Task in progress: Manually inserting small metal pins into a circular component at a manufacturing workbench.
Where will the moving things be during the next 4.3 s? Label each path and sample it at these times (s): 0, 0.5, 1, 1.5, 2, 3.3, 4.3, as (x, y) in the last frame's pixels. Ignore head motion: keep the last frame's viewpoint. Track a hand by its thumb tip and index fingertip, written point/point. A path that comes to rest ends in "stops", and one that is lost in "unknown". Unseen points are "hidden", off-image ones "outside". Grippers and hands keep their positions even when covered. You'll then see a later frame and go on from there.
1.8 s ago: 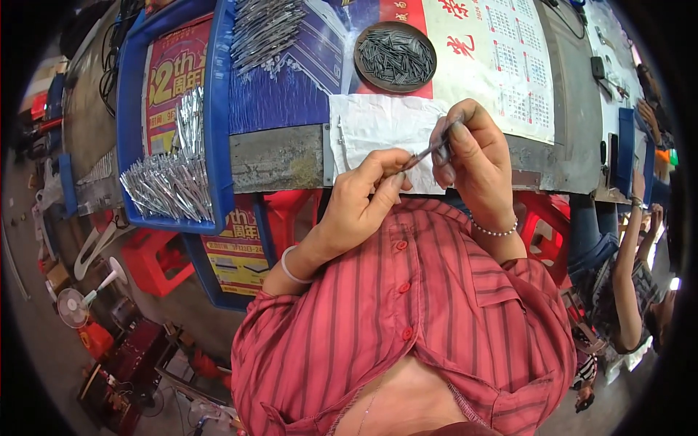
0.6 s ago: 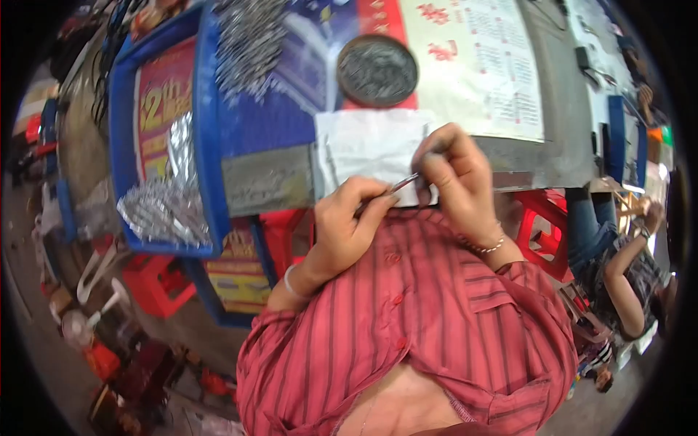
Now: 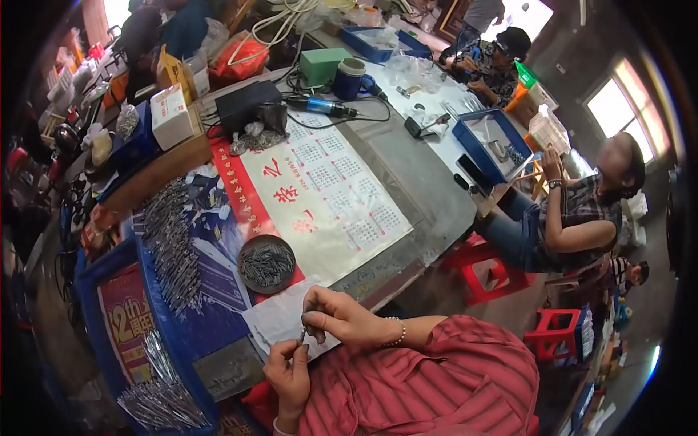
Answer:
left hand: (300, 347)/(297, 347) (307, 343)/(298, 341) (308, 348)/(296, 347) (296, 342)/(305, 344) (298, 342)/(310, 342) (225, 312)/(223, 311) (236, 348)/(233, 341)
right hand: (307, 318)/(309, 315) (311, 312)/(313, 312) (310, 322)/(311, 322) (298, 310)/(301, 314) (298, 311)/(303, 317) (298, 299)/(298, 303) (267, 266)/(262, 258)

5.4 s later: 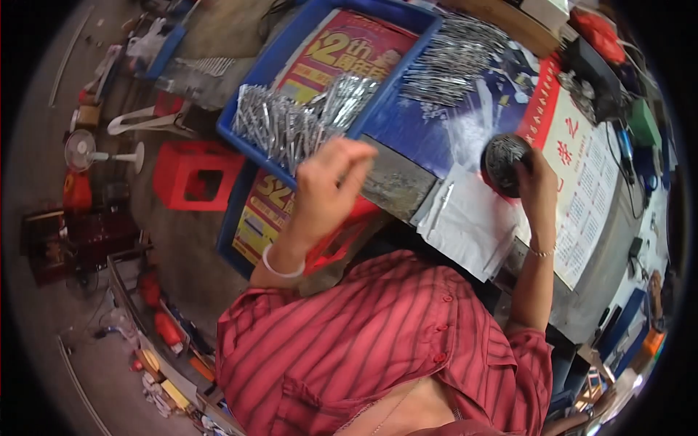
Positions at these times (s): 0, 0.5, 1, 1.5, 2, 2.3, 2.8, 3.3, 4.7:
slim silver metal handle: hidden hidden (307, 50) (453, 211) (460, 204) (468, 218) (465, 214) (460, 227) (471, 242)
left hand: (366, 160)/(370, 151) (324, 94)/(323, 74) (303, 66)/(294, 35) (447, 219)/(469, 198) (456, 215)/(463, 215) (463, 224)/(471, 225) (459, 219)/(467, 219) (457, 224)/(462, 225) (462, 246)/(468, 238)
right hand: (521, 163)/(528, 160) (502, 208)/(509, 204) (507, 205)/(514, 183) (505, 211)/(513, 196) (505, 217)/(510, 207) (512, 223)/(515, 218) (501, 231)/(500, 219) (495, 246)/(496, 232) (497, 251)/(505, 238)

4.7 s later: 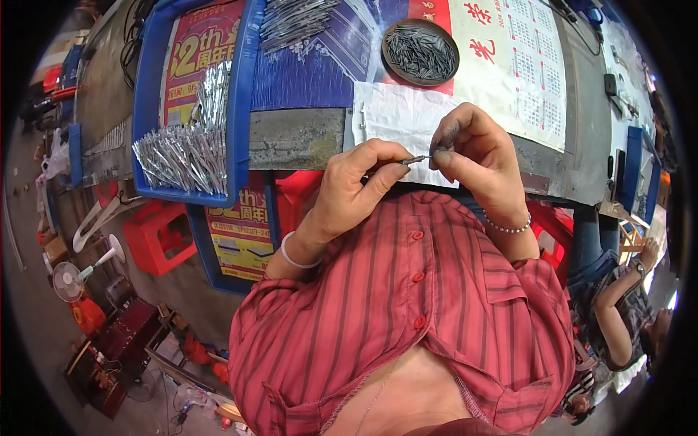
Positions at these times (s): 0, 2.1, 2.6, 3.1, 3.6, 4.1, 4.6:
slim silver metal handle: (408, 161) (411, 157) (411, 151) (404, 151) (401, 148) (389, 116) hidden
left hand: (400, 169)/(402, 158) (395, 170)/(399, 153) (398, 165)/(398, 148) (395, 163)/(394, 148) (382, 163)/(387, 149) (374, 130)/(377, 116) (306, 43)/(311, 33)
right hand: (439, 159)/(443, 138) (425, 148)/(432, 159) (422, 141)/(429, 154) (417, 140)/(422, 153) (410, 139)/(418, 151) (437, 108)/(426, 121) (433, 142)/(430, 141)

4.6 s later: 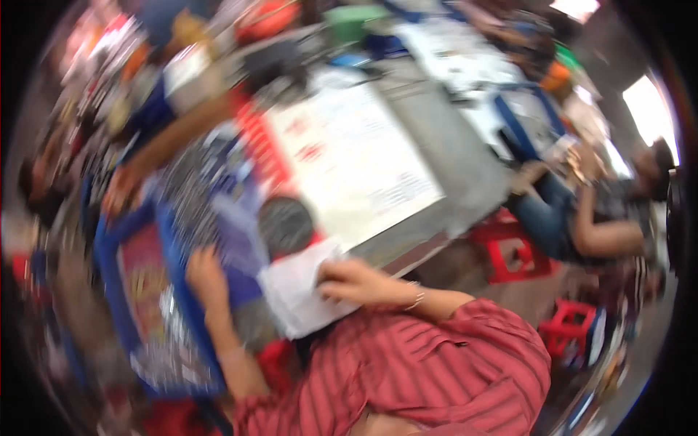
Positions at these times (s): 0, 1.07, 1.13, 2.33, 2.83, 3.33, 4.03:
left hand: (212, 256)/(212, 246) (242, 345)/(240, 337) (234, 354)/(231, 346) unknown
right hand: (322, 290)/(322, 289) (309, 253)/(301, 243) (308, 234)/(302, 226) (308, 288)/(308, 282) (304, 236)/(304, 228) (290, 222)/(287, 213) (296, 214)/(292, 210)

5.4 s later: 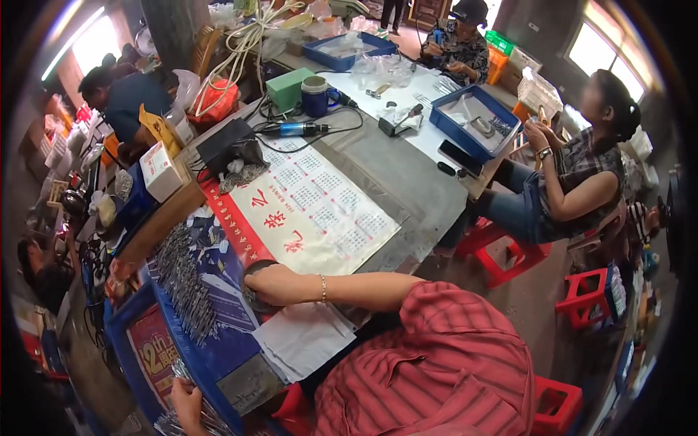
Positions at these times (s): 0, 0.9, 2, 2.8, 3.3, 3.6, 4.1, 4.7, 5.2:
slim silver metal handle: hidden hidden (156, 384) hidden hidden hidden (247, 366) (288, 352) (292, 355)
left hand: (195, 389)/(189, 389) (191, 385)/(190, 384) (159, 389)/(152, 381) unknown
right hand: (262, 292)/(259, 287) (264, 289)/(262, 282) (266, 295)/(265, 287) (285, 315)/(284, 309) (283, 321)/(282, 315) (280, 327)/(279, 321) (278, 330)/(270, 323) (284, 335)/(284, 334) (285, 339)/(289, 338)

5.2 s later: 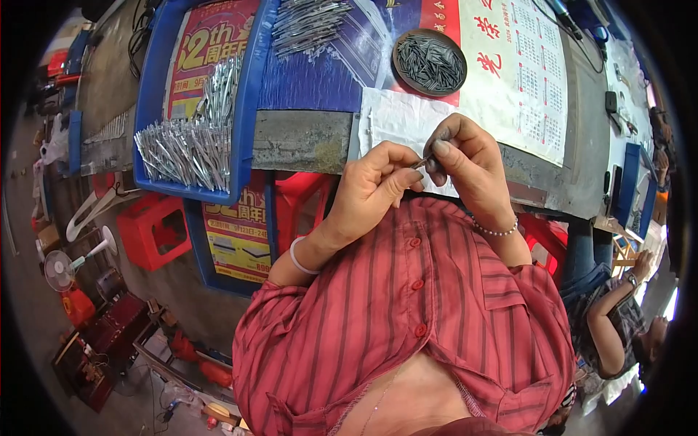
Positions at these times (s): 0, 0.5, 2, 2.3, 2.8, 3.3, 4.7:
slim silver metal handle: (417, 165) (413, 167) (411, 163) (410, 162) (401, 146) (325, 47) hidden
left hand: (415, 173)/(416, 165) (407, 176)/(404, 162) (398, 175)/(397, 165) (397, 173)/(395, 166) (391, 157)/(385, 146) (321, 46)/(323, 39) (218, 95)/(208, 95)
right hand: (440, 144)/(436, 145) (426, 162)/(430, 160) (424, 151)/(428, 157) (422, 152)/(425, 158) (422, 138)/(414, 139) (436, 150)/(434, 150) (424, 53)/(426, 42)

